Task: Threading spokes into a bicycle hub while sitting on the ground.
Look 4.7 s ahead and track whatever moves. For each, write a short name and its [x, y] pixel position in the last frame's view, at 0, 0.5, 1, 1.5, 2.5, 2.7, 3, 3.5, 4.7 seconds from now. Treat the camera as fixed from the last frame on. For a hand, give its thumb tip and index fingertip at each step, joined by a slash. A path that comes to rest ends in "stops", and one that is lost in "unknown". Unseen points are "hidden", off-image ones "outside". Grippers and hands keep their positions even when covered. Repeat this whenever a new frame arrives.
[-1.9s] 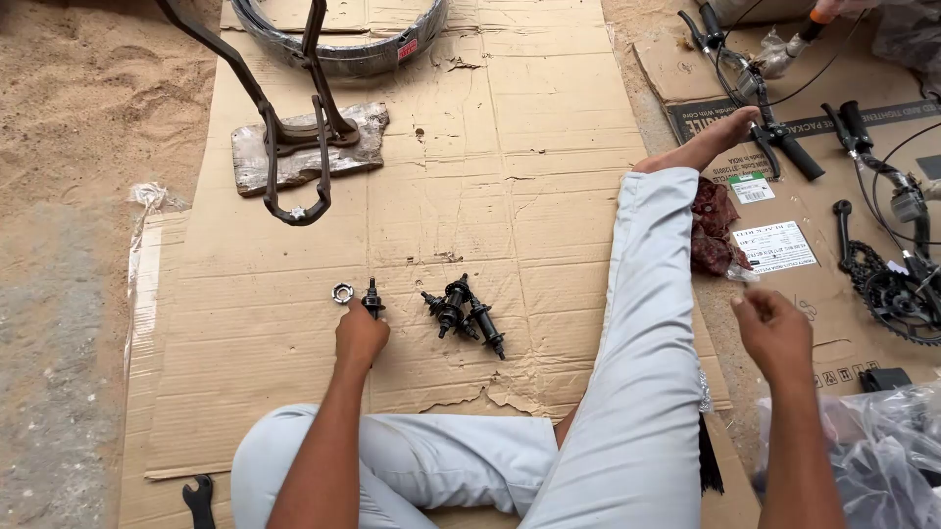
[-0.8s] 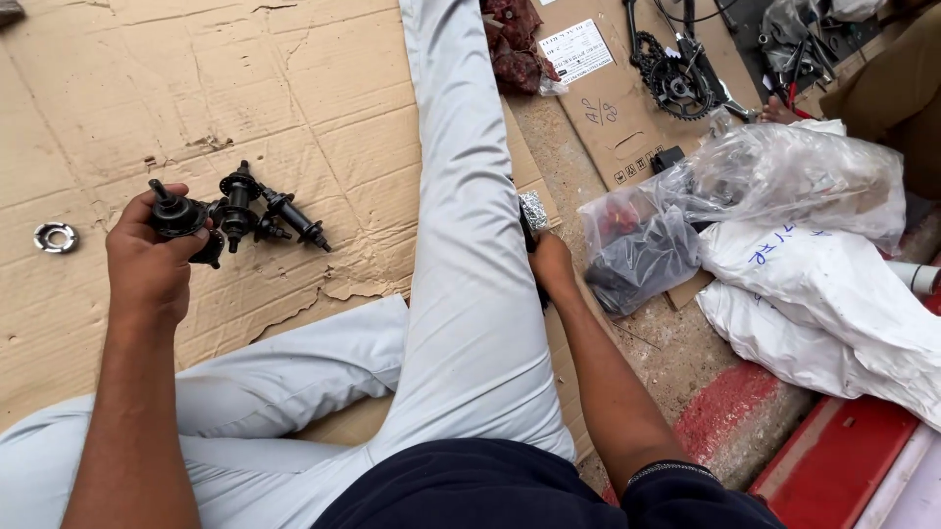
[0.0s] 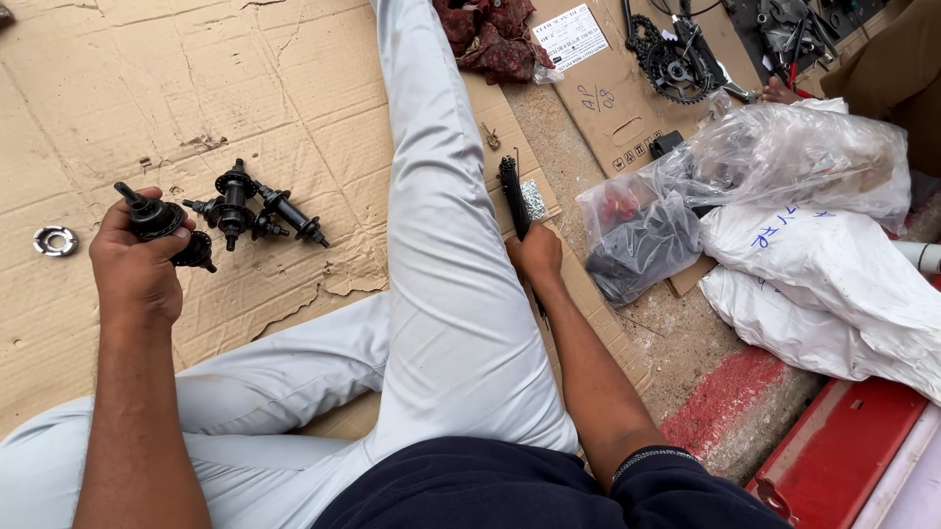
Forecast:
black bicycle hub: [159, 223] [158, 197] [169, 186] [162, 182] [164, 185] [166, 185] [160, 186] [157, 184] [168, 198]
large bundle of black spokes: [522, 228] [401, 74] [333, 157] [323, 162] stops
small bunch of black spokes: hidden hidden hidden [365, 51] [265, 73] [261, 71] [265, 81] [263, 96] [232, 57]
left hand: [187, 233]/[160, 195] [186, 207]/[155, 169] [196, 196]/[157, 148] [183, 200]/[152, 152] [178, 211]/[150, 154] [180, 213]/[153, 153] [178, 212]/[148, 154] [174, 212]/[143, 153] [184, 220]/[160, 168]
right hand: [515, 239]/[530, 235] [397, 87]/[399, 93] [346, 153]/[366, 150] [353, 65]/[356, 53] [247, 76]/[267, 68] [232, 87]/[251, 75] [240, 88]/[262, 79] [238, 103]/[249, 83] [206, 75]/[211, 49]

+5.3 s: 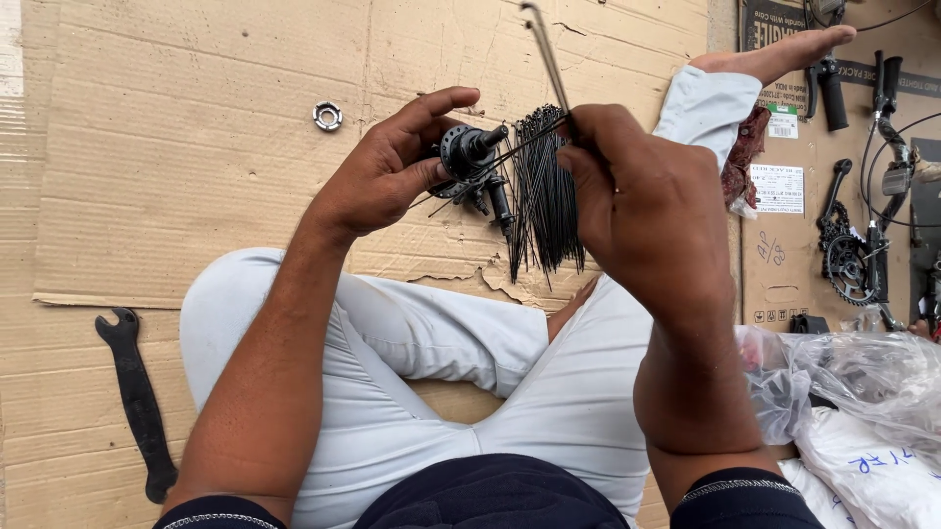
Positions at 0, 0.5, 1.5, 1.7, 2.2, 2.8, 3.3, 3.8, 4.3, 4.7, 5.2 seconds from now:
black bicycle hub: [465, 150] [463, 146] [468, 159] [476, 164] [494, 159] [485, 143] [470, 153] [458, 151] [465, 150] [480, 161] [476, 160]
small bunch of black spokes: [556, 96] [732, 135] [699, 98] [672, 92] hidden hidden hidden hidden hidden hidden hidden
small bunch of black spokes: hidden hidden hidden hidden hidden hidden [616, 160] [695, 134] [698, 145] [648, 97] [511, 106]
left hand: [456, 174]/[477, 104] [455, 163]/[474, 116] [458, 172]/[482, 128] [461, 178]/[489, 133] [483, 176]/[507, 126] [495, 120]/[507, 116] [475, 142]/[493, 136] [466, 136]/[490, 130] [472, 136]/[494, 128] [486, 150]/[506, 141] [482, 144]/[506, 132]
right hand: [550, 162]/[559, 140] [708, 133]/[725, 129] [638, 114]/[658, 107] [582, 125]/[591, 110] [430, 238]/[465, 141] [580, 158]/[599, 150] [615, 164]/[620, 165] [712, 132]/[739, 119] [682, 140]/[714, 137] [615, 106]/[663, 86] [522, 126]/[533, 44]

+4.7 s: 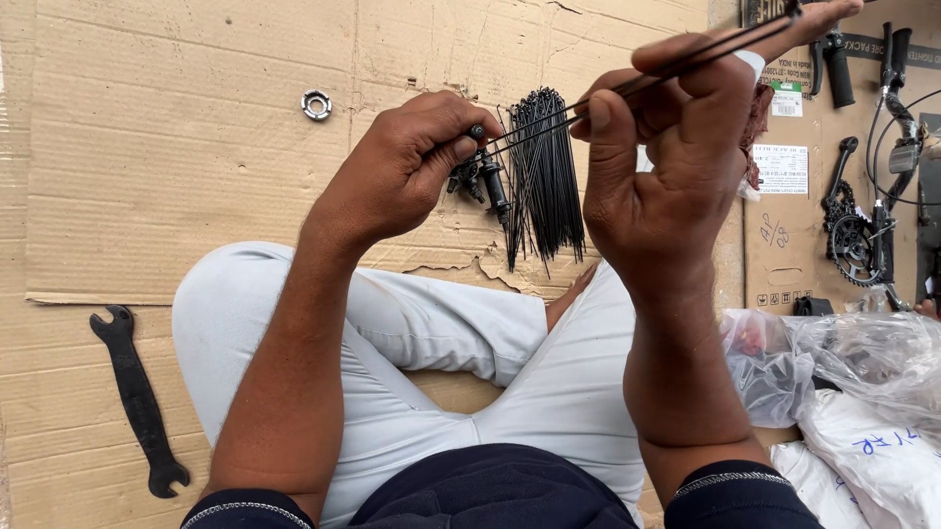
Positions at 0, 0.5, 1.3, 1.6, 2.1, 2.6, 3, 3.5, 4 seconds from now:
black bicycle hub: [468, 153] [463, 152] [451, 149] [456, 147] [444, 145] [441, 146] [435, 152] stops
small bunch of black spokes: [640, 84] [497, 95] [593, 67] [502, 77] hidden hidden hidden hidden hidden
small bunch of black spokes: hidden hidden hidden hidden hidden [651, 104] [687, 79] [621, 62] [626, 67]
left hand: [474, 142]/[494, 132] [469, 136]/[494, 123] [457, 123]/[484, 119] [459, 123]/[481, 111] [447, 115]/[474, 110] [446, 118]/[474, 113] [440, 118]/[468, 112] [440, 126]/[471, 120] [441, 127]/[473, 121]
right hand: [605, 93]/[654, 72] [509, 116]/[519, 29] [568, 85]/[584, 72] [493, 106]/[503, 97] [561, 175]/[581, 176] [638, 113]/[639, 113] [597, 103]/[612, 98] [525, 121]/[540, 106] [522, 125]/[534, 112]

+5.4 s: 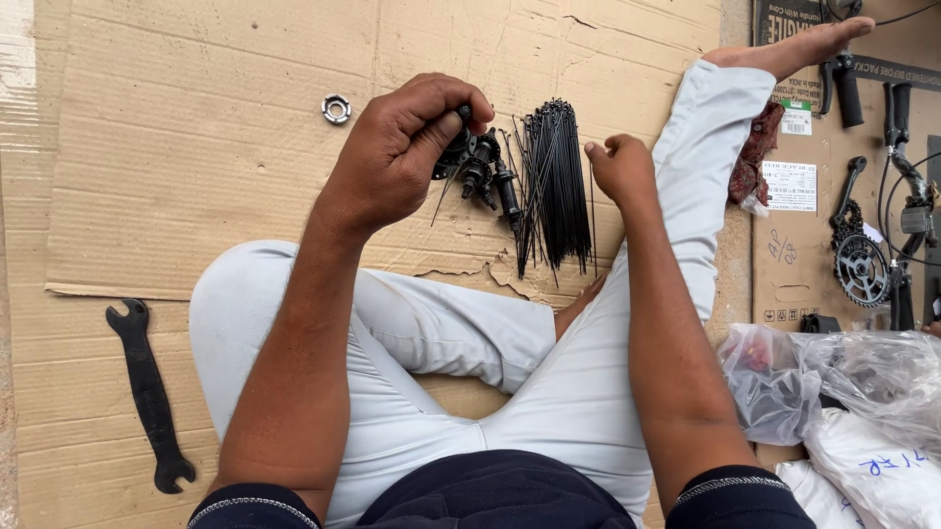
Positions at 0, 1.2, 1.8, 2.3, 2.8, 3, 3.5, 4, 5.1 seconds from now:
small bunch of black spokes: hidden [637, 122] [610, 108] [630, 152] [611, 142] [605, 129] [599, 131] [598, 185] [508, 160]
right hand: [589, 144]/[609, 144] [569, 133]/[580, 130] [559, 136]/[557, 119] [547, 157]/[554, 140] [537, 151]/[543, 135] [548, 150]/[545, 133] [533, 157]/[534, 129] [605, 169]/[614, 158] [516, 184]/[538, 105]

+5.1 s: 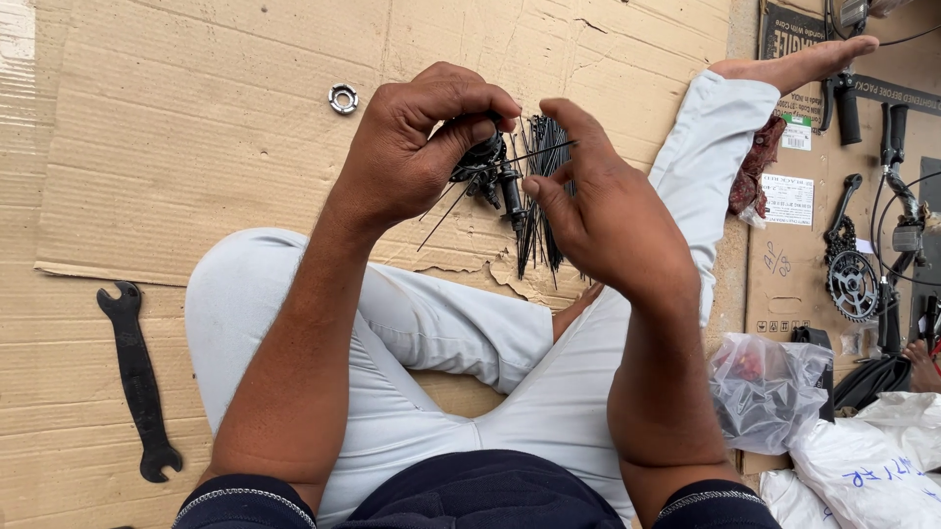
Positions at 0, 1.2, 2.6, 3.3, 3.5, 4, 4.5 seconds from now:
black bicycle hub: [479, 148] [461, 139] stops
small bunch of black spokes: hidden [719, 130] [641, 114] hidden hidden hidden hidden
small bunch of black spokes: hidden hidden hidden hidden hidden [605, 189] [695, 122]
left hand: [491, 129]/[512, 115] [485, 121]/[493, 101] [493, 128]/[499, 111] [492, 129]/[494, 113] [497, 126]/[495, 108] [504, 129]/[498, 110] [495, 126]/[489, 107]
right hand: [529, 181]/[555, 104] [678, 131]/[690, 129] [546, 142]/[543, 129] [607, 173]/[615, 166] [582, 205]/[589, 215] [603, 198]/[601, 205] [617, 130]/[621, 130]

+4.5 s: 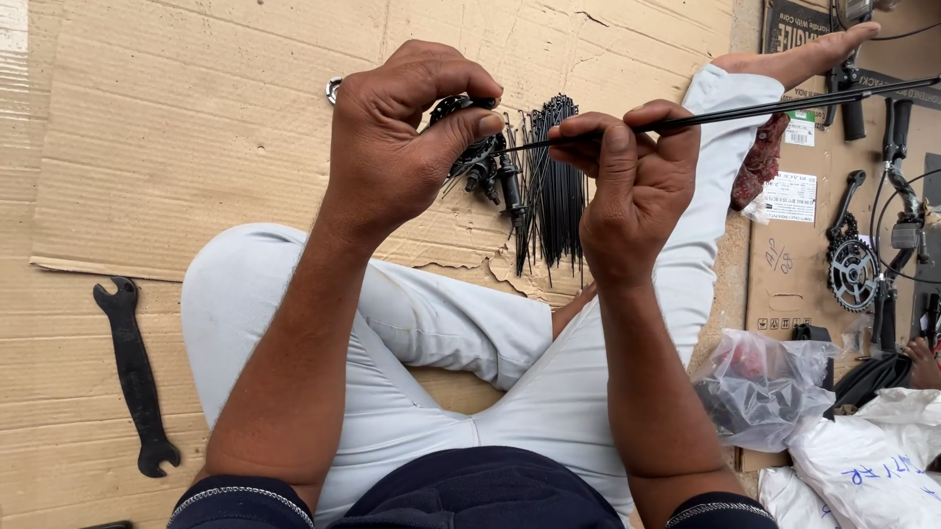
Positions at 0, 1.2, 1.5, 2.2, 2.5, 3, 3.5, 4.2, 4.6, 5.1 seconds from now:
small bunch of black spokes: [706, 118] [624, 95] [625, 135] [678, 152] [664, 139] [652, 120] [659, 126] [643, 142] [581, 132] [660, 133]
left hand: [499, 119]/[494, 99] [509, 128]/[507, 110] [510, 125]/[504, 107] [514, 125]/[505, 106] [511, 123]/[503, 102] [512, 121]/[503, 104] [513, 121]/[504, 105] [514, 130]/[508, 115] [516, 128]/[507, 108] [515, 123]/[501, 107]
right hand: [624, 124]/[628, 125] [560, 130]/[559, 116] [564, 142]/[568, 110] [576, 152]/[572, 145] [540, 149]/[540, 140] [534, 146]/[535, 145] [545, 149]/[554, 147] [552, 150]/[559, 140] [528, 158]/[537, 133] [543, 147]/[551, 141]

